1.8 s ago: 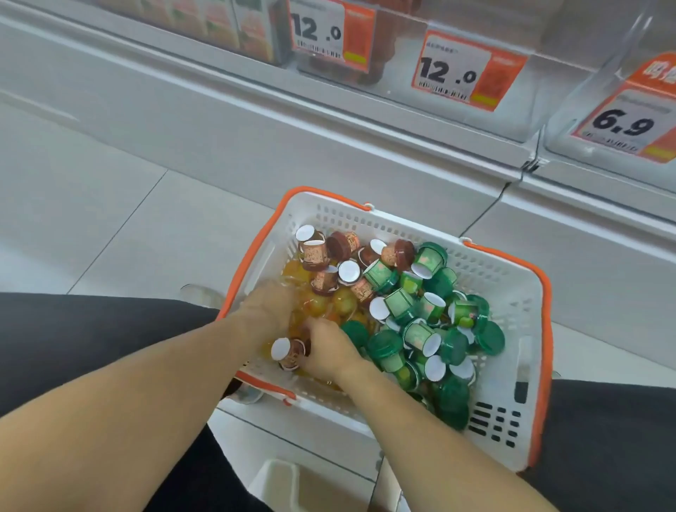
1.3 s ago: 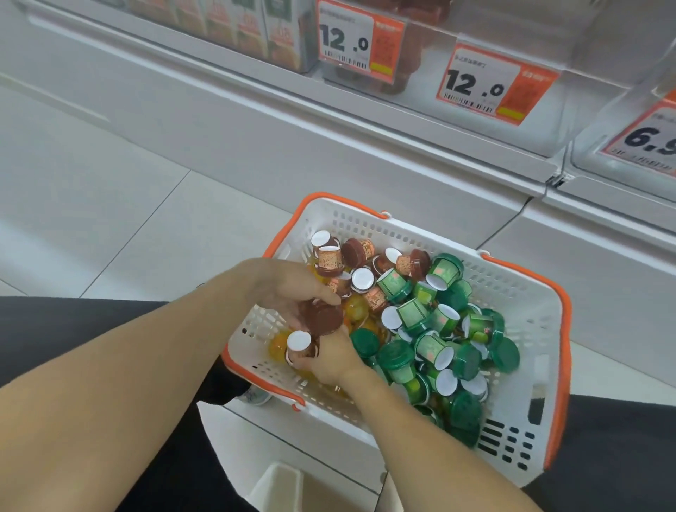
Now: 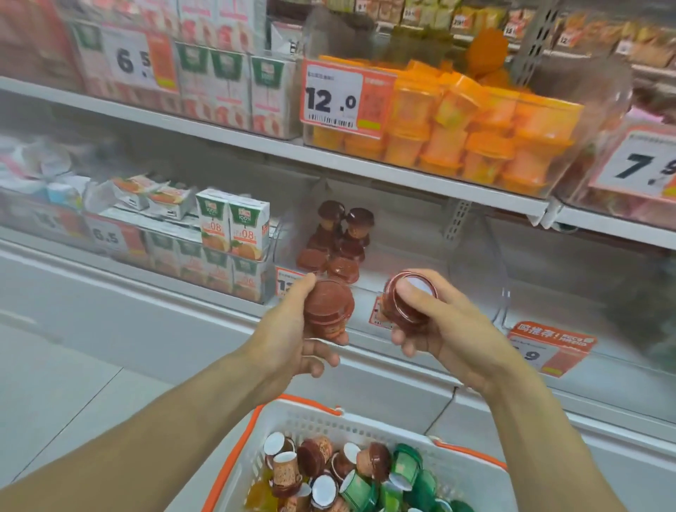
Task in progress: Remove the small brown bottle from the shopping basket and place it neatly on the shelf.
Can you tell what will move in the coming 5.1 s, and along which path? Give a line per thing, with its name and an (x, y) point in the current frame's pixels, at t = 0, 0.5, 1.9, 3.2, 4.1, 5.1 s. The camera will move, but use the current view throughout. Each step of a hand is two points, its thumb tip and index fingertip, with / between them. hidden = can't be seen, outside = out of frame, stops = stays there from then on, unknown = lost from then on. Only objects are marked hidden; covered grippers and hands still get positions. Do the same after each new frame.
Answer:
small brown lidded cup: (328, 307) (302, 287) (305, 281) (352, 231) stops
small brown lidded cup: (409, 299) (367, 251) (358, 214) stops
small brown lidded cup: (374, 461) (374, 461) (374, 461) (374, 461) (374, 461) (360, 411)
left hand: (314, 276)/(344, 316) (276, 257)/(324, 292) (279, 252)/(321, 285) (343, 335)/(344, 291) (304, 477)/(297, 457) (269, 410)/(293, 424)
right hand: (396, 288)/(389, 281) (327, 265)/(342, 258) (336, 227)/(334, 221) (342, 245)/(362, 221) (376, 509)/(370, 507) (382, 477)/(355, 443)

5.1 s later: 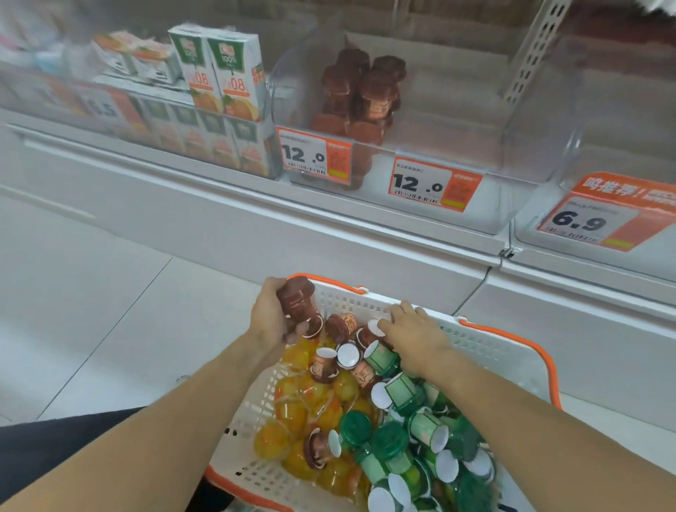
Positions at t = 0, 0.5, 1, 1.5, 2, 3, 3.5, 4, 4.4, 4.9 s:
small brown lidded cup: (297, 299) (305, 224) (315, 161) (304, 164) (307, 166) (355, 99) (376, 112) (370, 111) stops
small brown lidded cup: (374, 275) (357, 240) (376, 157) (348, 72) (326, 99) stops
left hand: (286, 284)/(312, 298) (307, 197)/(321, 220) (343, 127)/(349, 142) (317, 129)/(319, 144) (312, 142)/(318, 140) (302, 95)/(330, 107) (335, 152)/(335, 156) (337, 160)/(334, 161) (346, 219)/(346, 223) (334, 327)/(317, 317)
right hand: (403, 350)/(379, 320) (359, 256)/(367, 223) (386, 127)/(346, 141) (319, 97)/(349, 60) (308, 120)/(339, 77) (333, 128)/(346, 66) (345, 123)/(388, 91) (349, 103)/(388, 87) (390, 228)/(379, 249) (359, 356)/(359, 347)

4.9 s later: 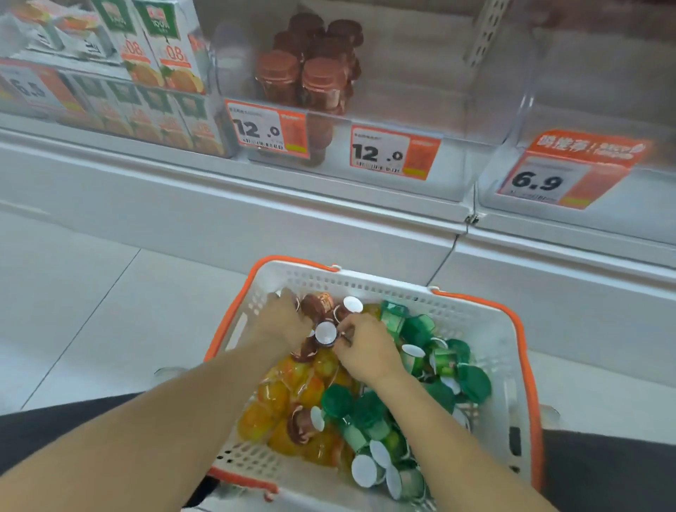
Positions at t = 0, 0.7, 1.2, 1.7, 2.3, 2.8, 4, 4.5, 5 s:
small brown lidded cup: (315, 306) (292, 295) (296, 273) (293, 242) (288, 210) (254, 174) (259, 182) (252, 154) (317, 66)
small brown lidded cup: (348, 309) (348, 309) (344, 310) (344, 309) (330, 252) (332, 83) (273, 67) (282, 70) (282, 70)
left hand: (311, 313)/(294, 304) (316, 295)/(295, 300) (329, 278)/(304, 261) (316, 233)/(291, 225) (318, 217)/(289, 200) (284, 187)/(262, 159) (279, 188)/(258, 162) (274, 166)/(253, 125) (271, 138)/(242, 52)
right hand: (337, 338)/(337, 330) (342, 310)/(353, 294) (349, 309)/(348, 297) (337, 330)/(330, 302) (341, 235)/(318, 244) (321, 46)/(313, 36) (251, 94)/(258, 86) (245, 60)/(259, 66) (302, 57)/(314, 62)

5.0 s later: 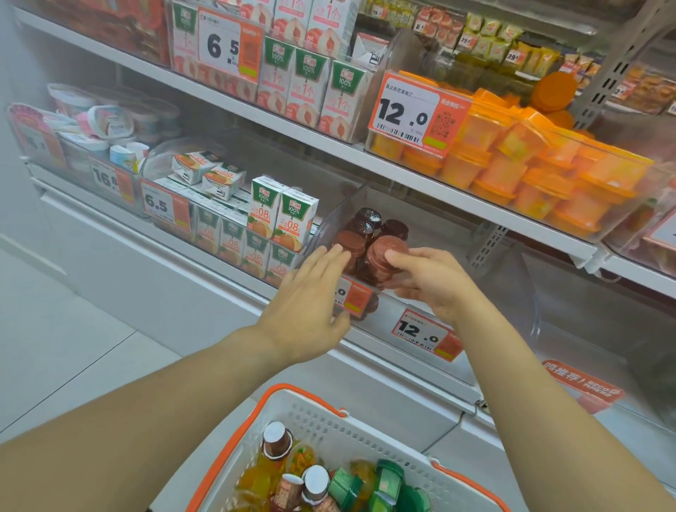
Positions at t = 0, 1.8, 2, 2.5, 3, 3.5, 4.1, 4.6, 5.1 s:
small brown lidded cup: (287, 492) hidden hidden (290, 511) (288, 502) (307, 470) (362, 402) (345, 337) (332, 302)
small brown lidded cup: (316, 483) (316, 483) (316, 483) (316, 483) (316, 483) (353, 462) (405, 367) (416, 267) (373, 219)
left hand: (352, 307)/(348, 246) outside/(303, 492) outside/(316, 484) outside/(297, 471) outside/(286, 483) (321, 442)/(325, 451) (417, 376)/(398, 383) (380, 310)/(366, 316) (344, 274)/(347, 295)
right hand: (384, 256)/(388, 258) outside outside outside/(318, 491) outside/(316, 499) (351, 464)/(351, 448) (381, 382)/(395, 329) (398, 265)/(422, 258) (364, 229)/(379, 213)

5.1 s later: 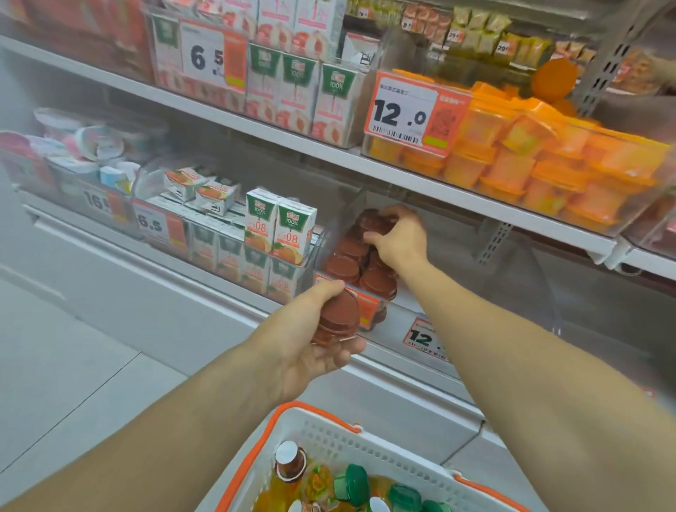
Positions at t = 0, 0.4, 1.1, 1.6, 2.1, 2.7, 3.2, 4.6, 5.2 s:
small brown lidded cup: (337, 316) (344, 318) (349, 297) (365, 225) (354, 234) stops
small brown lidded cup: outside outside outside outside outside outside outside (351, 428) (362, 366)
small brown lidded cup: outside outside outside outside outside outside outside (415, 390) (411, 240)
left hand: (347, 285)/(352, 307) (343, 285)/(365, 317) (343, 272)/(370, 285) (370, 300)/(370, 292) (353, 318)/(360, 322) outside outside (382, 424)/(364, 437) (383, 357)/(369, 366)
right hand: (364, 233)/(379, 215) (361, 230)/(373, 212) (371, 301)/(340, 262) (352, 235)/(362, 212) (352, 246)/(358, 214) (344, 491)/(338, 485) outside/(305, 488) (424, 393)/(406, 384) (394, 245)/(417, 233)

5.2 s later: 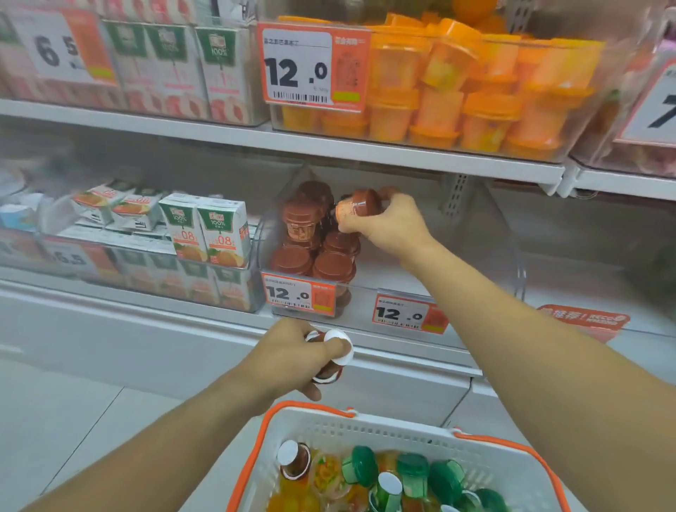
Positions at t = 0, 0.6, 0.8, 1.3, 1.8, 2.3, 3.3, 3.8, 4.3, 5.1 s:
small brown lidded cup: (328, 355) (318, 339) (323, 326) (363, 276) (297, 218) (298, 233) (291, 243) stops
small brown lidded cup: (358, 209) (343, 224) stops
small brown lidded cup: (293, 459) (293, 459) (293, 459) (293, 459) (293, 459) (293, 459) (293, 459) (304, 467) (396, 401) (340, 239)
left hand: (346, 342)/(334, 354) (339, 332)/(331, 338) (345, 324)/(337, 312) (385, 315)/(392, 260) (315, 233)/(292, 184) (307, 240)/(286, 207) (283, 484)/(306, 432) (307, 459)/(298, 452) (397, 376)/(392, 365) (338, 336)/(325, 288)
right hand: (338, 220)/(362, 200) (332, 237)/(355, 206) (339, 235)/(367, 205) (359, 282)/(372, 259) (361, 284)/(354, 276) (349, 289)/(344, 292) (343, 496)/(366, 495) (354, 481)/(352, 464) (406, 384)/(384, 366) (326, 243)/(365, 232)

